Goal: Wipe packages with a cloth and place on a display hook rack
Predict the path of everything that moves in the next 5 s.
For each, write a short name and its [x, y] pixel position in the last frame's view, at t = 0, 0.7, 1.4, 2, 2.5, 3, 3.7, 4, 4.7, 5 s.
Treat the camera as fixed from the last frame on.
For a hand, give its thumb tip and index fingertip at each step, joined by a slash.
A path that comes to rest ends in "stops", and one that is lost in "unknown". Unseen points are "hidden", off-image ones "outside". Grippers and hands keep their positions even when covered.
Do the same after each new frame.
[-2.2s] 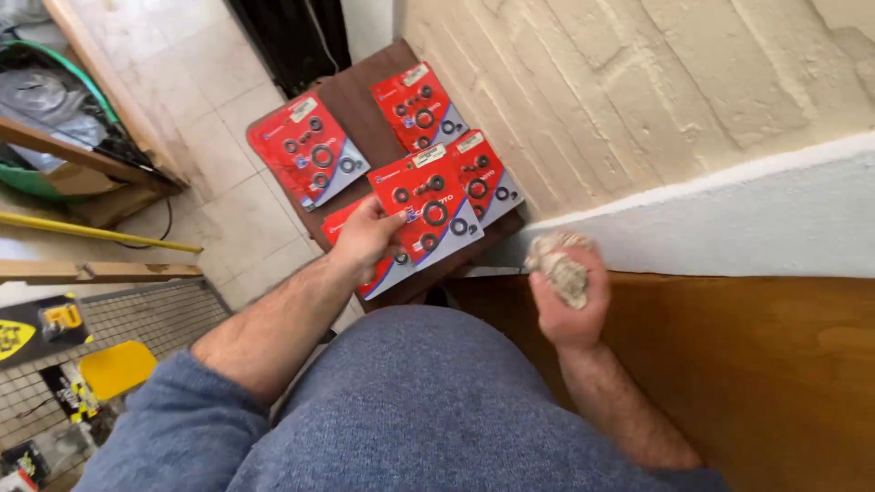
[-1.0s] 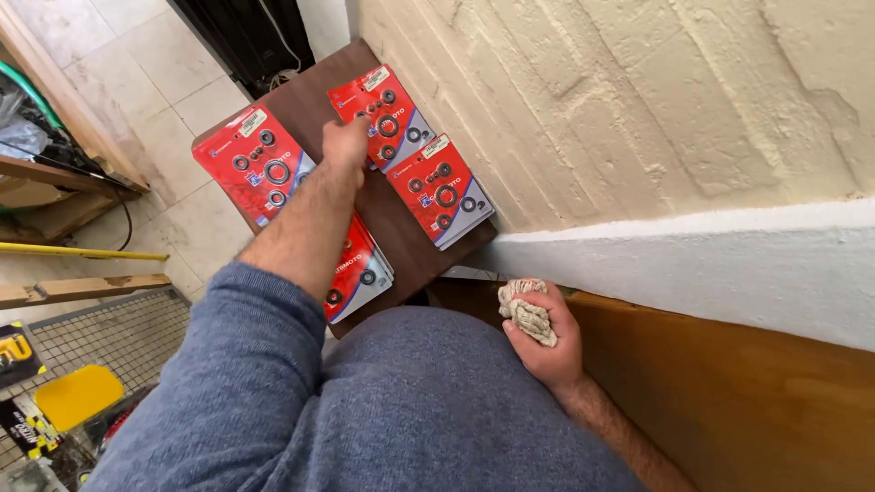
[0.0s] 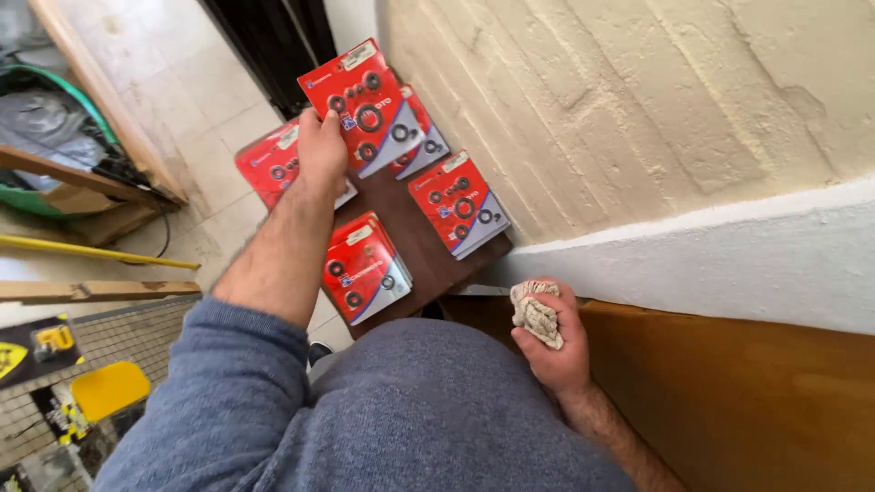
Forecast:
off-white cloth: [536, 312] [230, 292] [187, 292] [266, 273] [196, 334] [202, 305] [543, 314] [556, 326] [536, 334] [550, 344]
red oil seal package: [361, 108] [301, 228] [117, 309] [99, 298] [151, 353] [247, 378] [425, 222] [464, 201] stops
red oil seal package: [418, 137] [418, 137] [418, 137] [418, 137] [418, 137] [418, 137] [418, 137] [418, 137] [418, 137] [404, 122]
left hand: [337, 113]/[341, 112] [280, 291]/[292, 264] [127, 333]/[132, 303] [46, 326]/[88, 283] [89, 331]/[168, 260] [219, 348]/[306, 318] [408, 221]/[399, 211] [446, 202]/[429, 200] [410, 147]/[381, 144] [412, 119]/[374, 124]
right hand: [512, 325]/[534, 297] [251, 305]/[236, 287] [197, 311]/[184, 307] [271, 290]/[264, 266] [198, 361]/[182, 330] [213, 348]/[184, 300] [538, 321]/[556, 296] [550, 336]/[567, 306] [528, 345]/[543, 316] [540, 356]/[558, 330]

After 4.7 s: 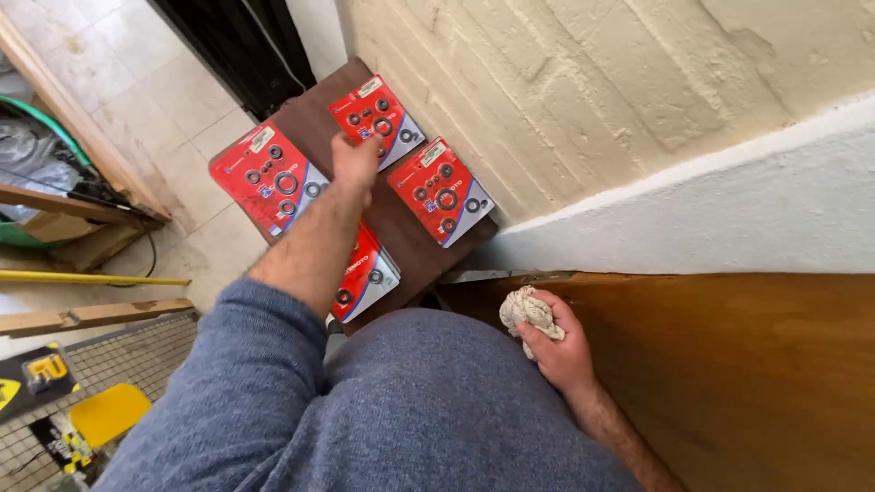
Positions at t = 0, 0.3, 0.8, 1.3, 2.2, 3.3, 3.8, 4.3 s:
off-white cloth: [528, 314] [543, 324] [530, 310] [402, 230] [175, 339] [204, 362] [139, 367] [170, 393]
red oil seal package: [379, 122] [377, 115] [332, 114] [361, 261] [95, 349] [196, 356] [127, 480] [204, 463]
left hand: [384, 140]/[356, 140] [384, 111]/[346, 120] [326, 129]/[322, 120] [322, 287]/[321, 252] [58, 417]/[58, 393] [104, 395]/[174, 329] outside/[76, 444] outside/[205, 398]
right hand: [521, 326]/[534, 295] [534, 336]/[551, 309] [532, 325]/[534, 293] [389, 268]/[388, 240] [167, 379]/[135, 378] [196, 421]/[157, 385] [147, 430]/[88, 428] [176, 446]/[117, 444]

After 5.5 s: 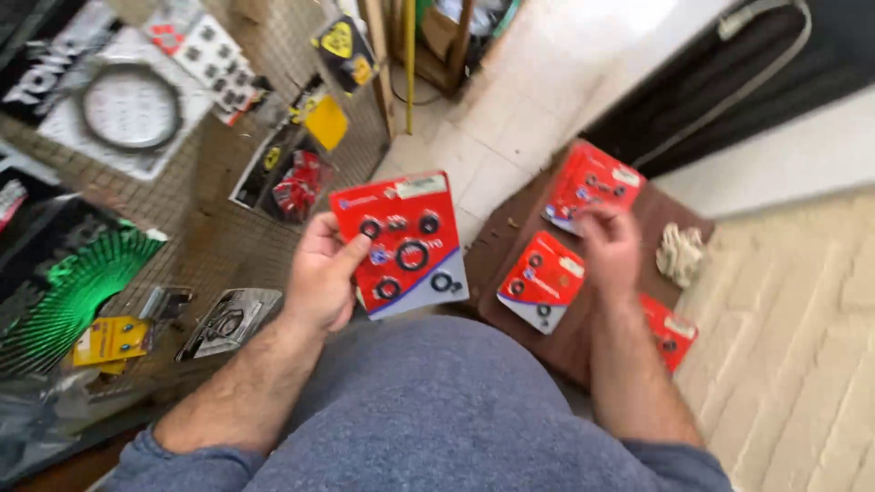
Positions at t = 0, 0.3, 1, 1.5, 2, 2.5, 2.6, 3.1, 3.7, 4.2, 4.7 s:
red oil seal package: [401, 245] [377, 252] [311, 139] [330, 23] [331, 29] outside outside outside outside stops
left hand: [368, 236]/[351, 223] [342, 251]/[326, 239] [266, 160]/[264, 144] [292, 42]/[287, 32] [297, 47]/[292, 35] [304, 120]/[296, 104] [298, 129]/[295, 117] [277, 141]/[273, 131] [387, 134]/[392, 129] [529, 195]/[524, 183] [593, 199]/[574, 172]
right hand: [580, 226]/[586, 213] [425, 256]/[414, 228] [334, 137]/[338, 91] [349, 15]/outside [347, 16]/outside outside outside outside [420, 189]/[421, 180] [596, 249]/[617, 240] [600, 207]/[629, 211]

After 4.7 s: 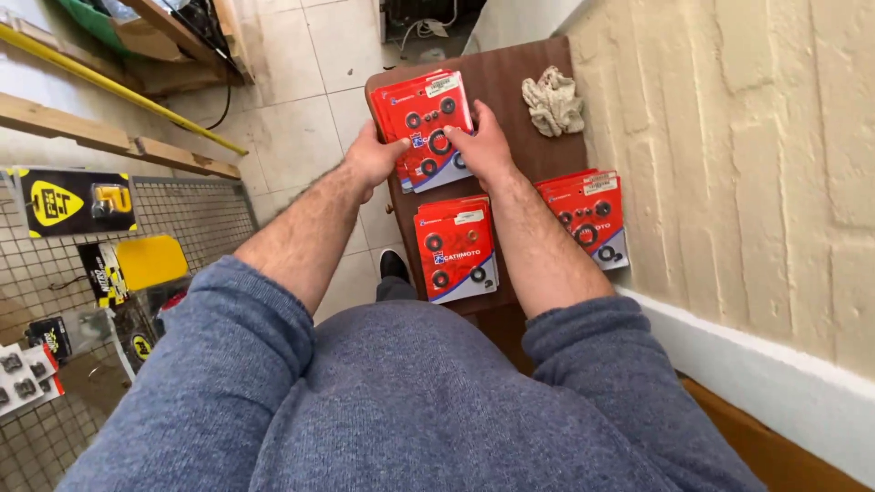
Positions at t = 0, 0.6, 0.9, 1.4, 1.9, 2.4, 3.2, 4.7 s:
stack of red oil seal packages: [427, 131] [418, 127] [363, 154] [294, 256] [171, 401] outside outside outside
left hand: [423, 143]/[385, 123] [404, 139]/[381, 118] [351, 165]/[329, 130] [285, 269]/[268, 239] [170, 423]/[126, 391] outside outside outside
right hand: [440, 133]/[470, 104] [434, 135]/[449, 101] [444, 250]/[437, 210] [452, 279]/[420, 266] [435, 300]/[403, 264] outside/[164, 479] [4, 315]/outside outside

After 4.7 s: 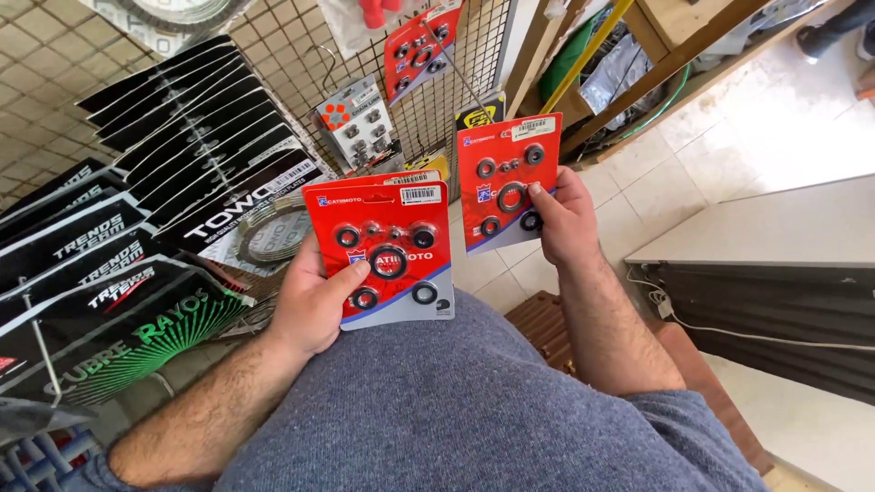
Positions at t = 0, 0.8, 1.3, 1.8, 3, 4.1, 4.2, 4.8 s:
stack of red oil seal packages: [381, 251] [403, 256] [407, 252] [418, 244] [379, 260] [370, 260] [372, 258] [400, 250]
red oil seal package: [507, 183] [443, 103] [421, 60] [419, 51] [419, 51] hidden hidden hidden
red oil seal package: hidden hidden hidden hidden [485, 199] [416, 66] [417, 65] [408, 59]
left hand: [369, 270]/[358, 224] [386, 267]/[377, 224] [390, 263]/[380, 221] [405, 253]/[395, 213] [359, 268]/[356, 235] [347, 269]/[345, 239] [349, 271]/[347, 238] [378, 259]/[373, 222]
right hand: [530, 182]/[531, 173] [460, 113]/[464, 104] [438, 66]/[450, 55] [482, 257]/[483, 244] [517, 185]/[516, 168] [438, 65]/[442, 55] [436, 66]/[446, 58] [490, 221]/[486, 222]

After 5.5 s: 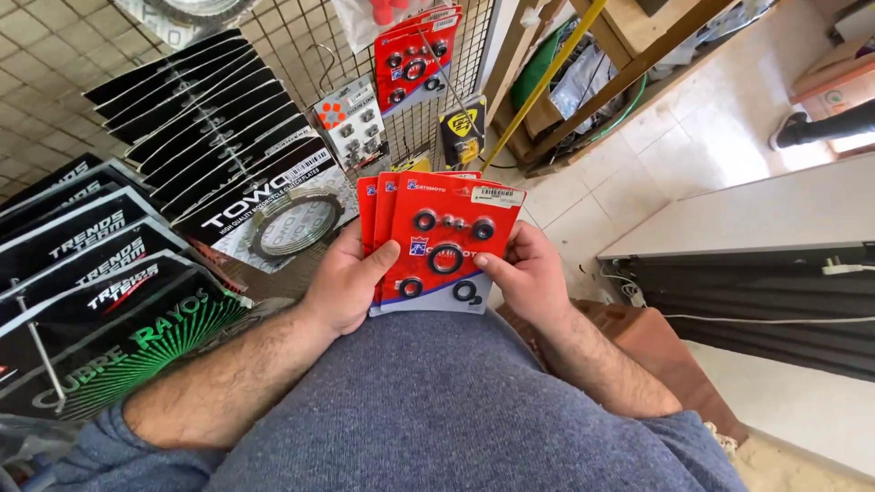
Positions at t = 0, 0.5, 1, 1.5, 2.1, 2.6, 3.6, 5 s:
stack of red oil seal packages: [417, 246] [406, 240] [379, 251] [366, 248] [366, 248] [359, 246] [393, 233] [370, 267]
red oil seal package: [448, 243] [519, 245] [486, 186] [475, 177] [430, 103] [416, 63] [423, 65] [423, 65]
red oil seal package: hidden hidden hidden hidden hidden hidden [419, 239] [492, 178]
left hand: [398, 243]/[403, 217] [377, 234]/[389, 219] [344, 255]/[355, 234] [332, 251]/[341, 228] [331, 252]/[340, 231] [324, 253]/[326, 229] [389, 237]/[385, 212] [341, 267]/[344, 245]
right hand: [472, 257]/[487, 243] [539, 239]/[536, 219] [506, 186]/[502, 169] [499, 174]/[496, 161] [447, 101]/[449, 89] [435, 57]/[440, 54] [454, 254]/[457, 231] [523, 174]/[528, 160]

